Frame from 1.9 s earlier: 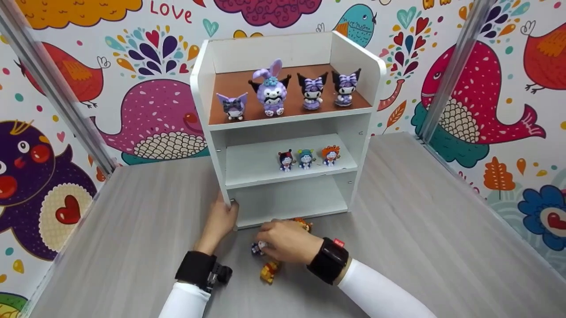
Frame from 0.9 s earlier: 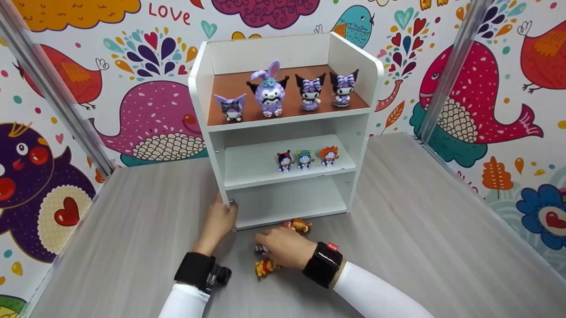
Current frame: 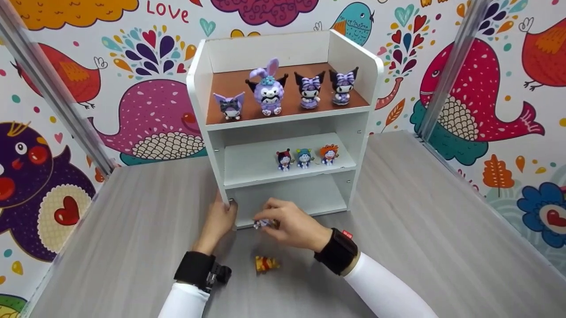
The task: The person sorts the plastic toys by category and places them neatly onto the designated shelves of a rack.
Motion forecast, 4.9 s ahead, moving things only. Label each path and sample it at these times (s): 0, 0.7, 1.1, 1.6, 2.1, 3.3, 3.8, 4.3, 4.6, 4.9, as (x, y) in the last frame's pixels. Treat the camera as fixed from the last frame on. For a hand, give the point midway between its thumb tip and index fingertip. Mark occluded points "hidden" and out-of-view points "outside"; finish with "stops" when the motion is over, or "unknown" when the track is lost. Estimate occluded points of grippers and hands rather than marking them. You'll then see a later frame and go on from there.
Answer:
small blue and white figurine with white hat: (263, 223) (272, 185) (268, 167) (259, 166) stops
right hand: (257, 229) (269, 187) (264, 168) (258, 165) (258, 165) (280, 183) (291, 224) (300, 233) stops

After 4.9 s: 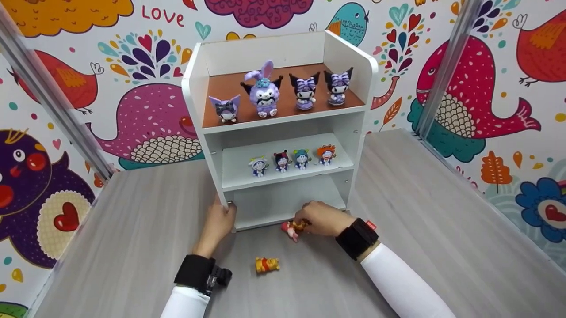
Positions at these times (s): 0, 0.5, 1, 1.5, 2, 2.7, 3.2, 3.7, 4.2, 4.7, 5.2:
orange Tigger figurine: (300, 224) (307, 213) (307, 201) (315, 197) stops
right hand: (300, 233) (304, 224) (305, 206) (313, 201) (313, 200) (315, 202) (313, 202) (313, 202) (297, 217) (287, 241) (286, 235)

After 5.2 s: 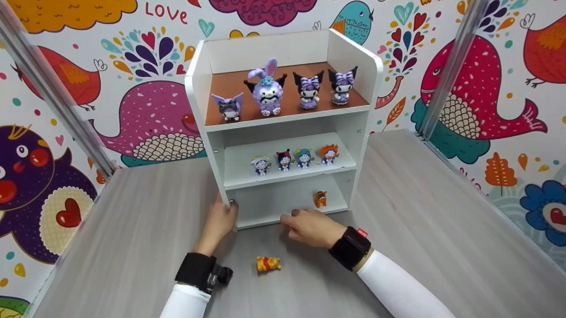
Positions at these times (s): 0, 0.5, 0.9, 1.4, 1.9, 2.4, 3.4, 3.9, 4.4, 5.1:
pink Piglet figurine: (290, 223) (291, 215) (296, 203) (303, 201) stops
yellow Winnie the Pooh figurine: (268, 264) (268, 264) (268, 264) (268, 264) (268, 264) (268, 264) (268, 264) (267, 264) (267, 264) (265, 246)
right hand: (287, 234) (290, 225) (291, 208) (300, 204) (302, 207) (301, 207) (275, 233) (268, 269) (272, 268) (271, 253)

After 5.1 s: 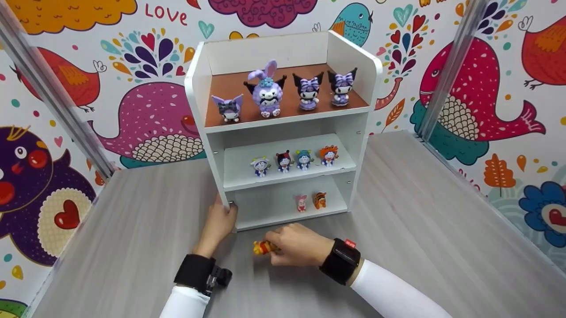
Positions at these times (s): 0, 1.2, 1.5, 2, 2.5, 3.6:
yellow Winnie the Pooh figurine: (264, 247) (279, 220) (281, 214) (282, 206) stops
right hand: (271, 254) (273, 226) (277, 216) (280, 209) stops

